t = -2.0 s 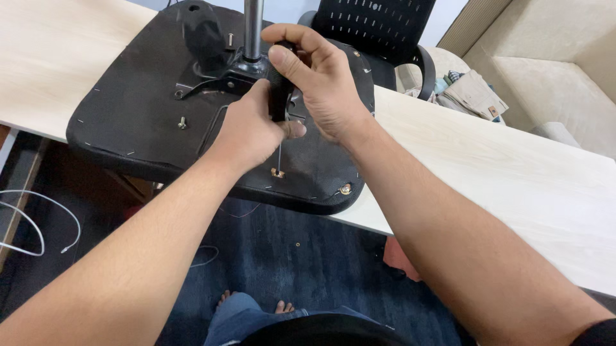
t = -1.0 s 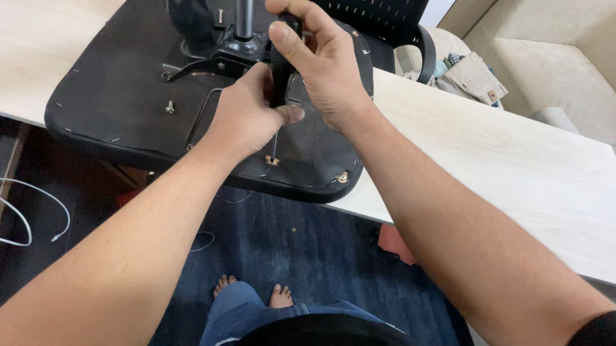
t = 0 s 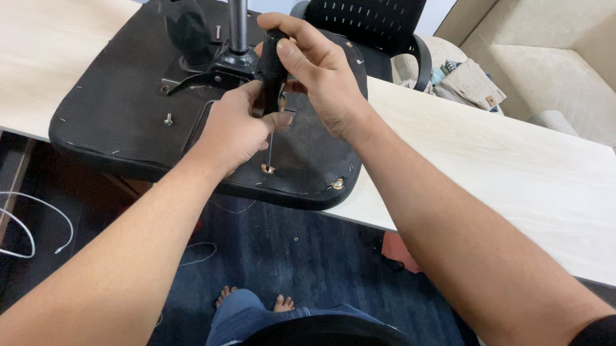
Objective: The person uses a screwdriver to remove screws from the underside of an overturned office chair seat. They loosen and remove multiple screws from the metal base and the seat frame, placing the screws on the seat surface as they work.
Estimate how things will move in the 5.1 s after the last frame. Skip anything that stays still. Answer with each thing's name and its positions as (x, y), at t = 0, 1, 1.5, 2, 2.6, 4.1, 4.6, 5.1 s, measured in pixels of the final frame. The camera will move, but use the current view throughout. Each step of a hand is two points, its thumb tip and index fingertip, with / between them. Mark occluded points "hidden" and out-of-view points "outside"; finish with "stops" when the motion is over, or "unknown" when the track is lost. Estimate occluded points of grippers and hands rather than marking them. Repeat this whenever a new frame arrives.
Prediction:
left hand: (295, 116)/(285, 102) (298, 127)/(276, 109) (296, 124)/(268, 111) (299, 128)/(285, 105) (294, 130)/(282, 115) (290, 125)/(277, 109) (290, 117)/(279, 105) (293, 122)/(282, 119)
right hand: (279, 46)/(263, 25) (280, 39)/(262, 34) (270, 54)/(258, 32) (272, 55)/(259, 32) (270, 58)/(259, 34) (287, 38)/(269, 25) (275, 42)/(261, 25) (260, 50)/(246, 29)

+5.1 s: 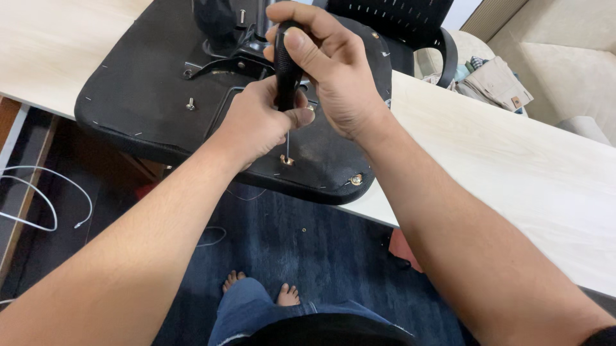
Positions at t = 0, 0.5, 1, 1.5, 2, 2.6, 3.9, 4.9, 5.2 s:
black-handled screwdriver: (286, 85) (285, 83) (291, 83) (290, 85) (292, 87) (308, 94) (290, 87) (280, 88) (279, 89)
left hand: (315, 114)/(302, 111) (314, 111)/(301, 114) (319, 115)/(303, 115) (310, 118)/(309, 108) (318, 117)/(304, 110) (287, 162)/(286, 155) (282, 161)/(279, 156) (287, 163)/(281, 156) (281, 166)/(283, 151)
right hand: (288, 38)/(274, 14) (296, 33)/(280, 16) (296, 27)/(280, 17) (303, 28)/(280, 18) (287, 27)/(270, 15) (315, 77)/(310, 67) (273, 43)/(315, 63) (257, 68)/(258, 38) (284, 68)/(268, 54)

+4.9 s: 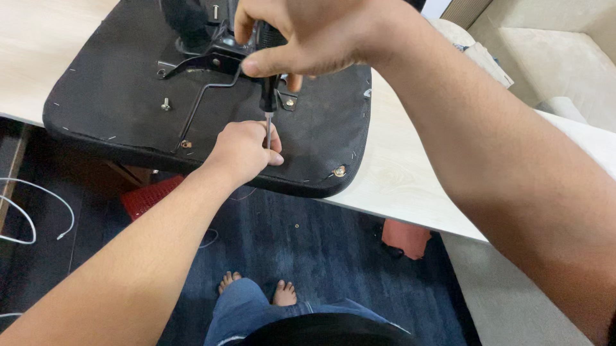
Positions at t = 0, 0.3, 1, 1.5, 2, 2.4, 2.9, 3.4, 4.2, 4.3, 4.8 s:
black-handled screwdriver: (269, 86) (268, 87) (276, 91) (289, 94) (282, 96) (281, 104) (281, 104) (275, 108) (275, 99) (279, 97) (285, 95)
right hand: (244, 67)/(244, 36) (272, 66)/(254, 52) (296, 80)/(278, 65) (280, 71)/(299, 59) (273, 68)/(291, 67) (253, 88)/(260, 55) (300, 103)/(282, 93) (252, 94)/(236, 67) (273, 68)/(258, 42) (270, 67)/(263, 42) (286, 66)/(283, 45)

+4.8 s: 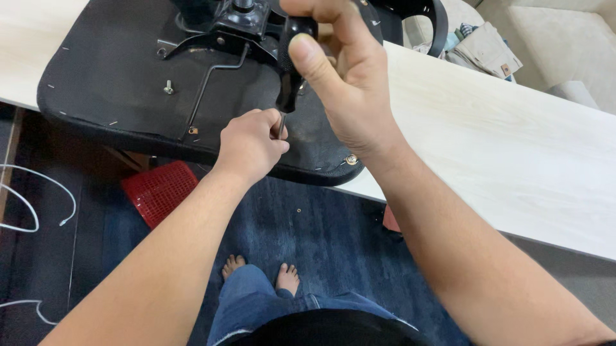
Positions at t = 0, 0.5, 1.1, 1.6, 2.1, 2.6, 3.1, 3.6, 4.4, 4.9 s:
black-handled screwdriver: (290, 77) (291, 79) (290, 72) (289, 73) (290, 73) (301, 80) (304, 73) (304, 78) (301, 90) (294, 91)
left hand: (284, 145)/(278, 139) (281, 151)/(283, 135) (289, 139)/(294, 132) (288, 142)/(278, 138) (302, 99)/(299, 86) (300, 102)/(296, 85) (305, 94)/(298, 65) (302, 102)/(296, 78) (313, 110)/(297, 90) (312, 113)/(295, 98)
right hand: (295, 44)/(292, 20) (291, 45)/(288, 21) (305, 24)/(291, 12) (297, 33)/(284, 12) (310, 48)/(302, 17) (310, 49)/(318, 24) (316, 41)/(319, 2) (314, 48)/(313, 13) (299, 61)/(295, 23) (303, 70)/(292, 29)

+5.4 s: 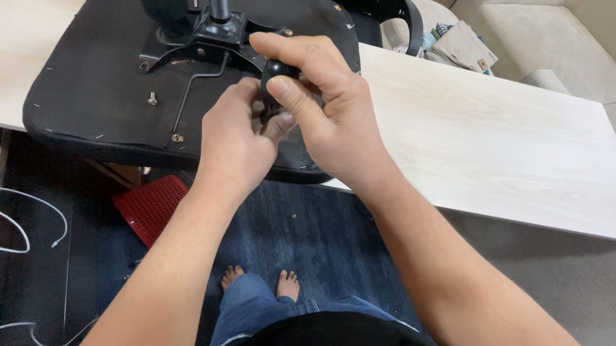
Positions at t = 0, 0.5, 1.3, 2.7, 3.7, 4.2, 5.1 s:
black-handled screwdriver: (269, 100) (274, 120) (289, 126) (273, 85) (265, 70) (274, 60) (287, 73)
left hand: (292, 118)/(272, 103) (290, 130)/(281, 109) (290, 138)/(280, 116) (285, 107)/(275, 89) (285, 95)/(266, 81) (288, 91)/(267, 80) (301, 101)/(280, 82)
right hand: (269, 81)/(262, 45) (282, 116)/(271, 75) (293, 138)/(289, 95) (274, 65)/(270, 13) (259, 26)/(251, 2) (275, 6)/outside outside/(279, 29)

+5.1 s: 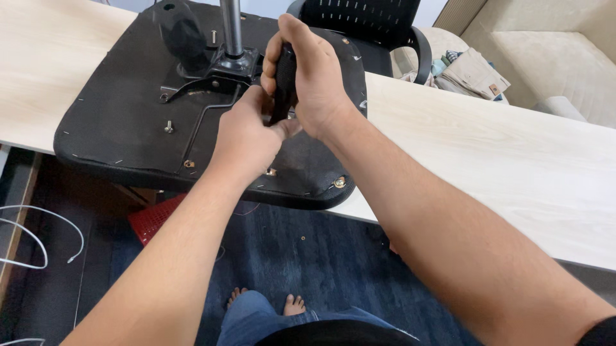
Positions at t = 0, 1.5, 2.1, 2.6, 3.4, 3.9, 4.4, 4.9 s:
black-handled screwdriver: (283, 98) (264, 98) (264, 96) (257, 94) (255, 92) (255, 91) (253, 94) (246, 95)
left hand: (298, 123)/(279, 105) (282, 115)/(262, 103) (277, 108)/(263, 93) (280, 112)/(260, 98) (274, 116)/(250, 100) (273, 116)/(261, 103) (266, 124)/(263, 110) (269, 125)/(259, 111)
right hand: (287, 16)/(274, 59) (249, 58)/(264, 51) (263, 56)/(258, 58) (258, 58)/(254, 62) (248, 52)/(265, 53) (239, 49)/(269, 62) (244, 56)/(271, 61) (227, 56)/(244, 56)

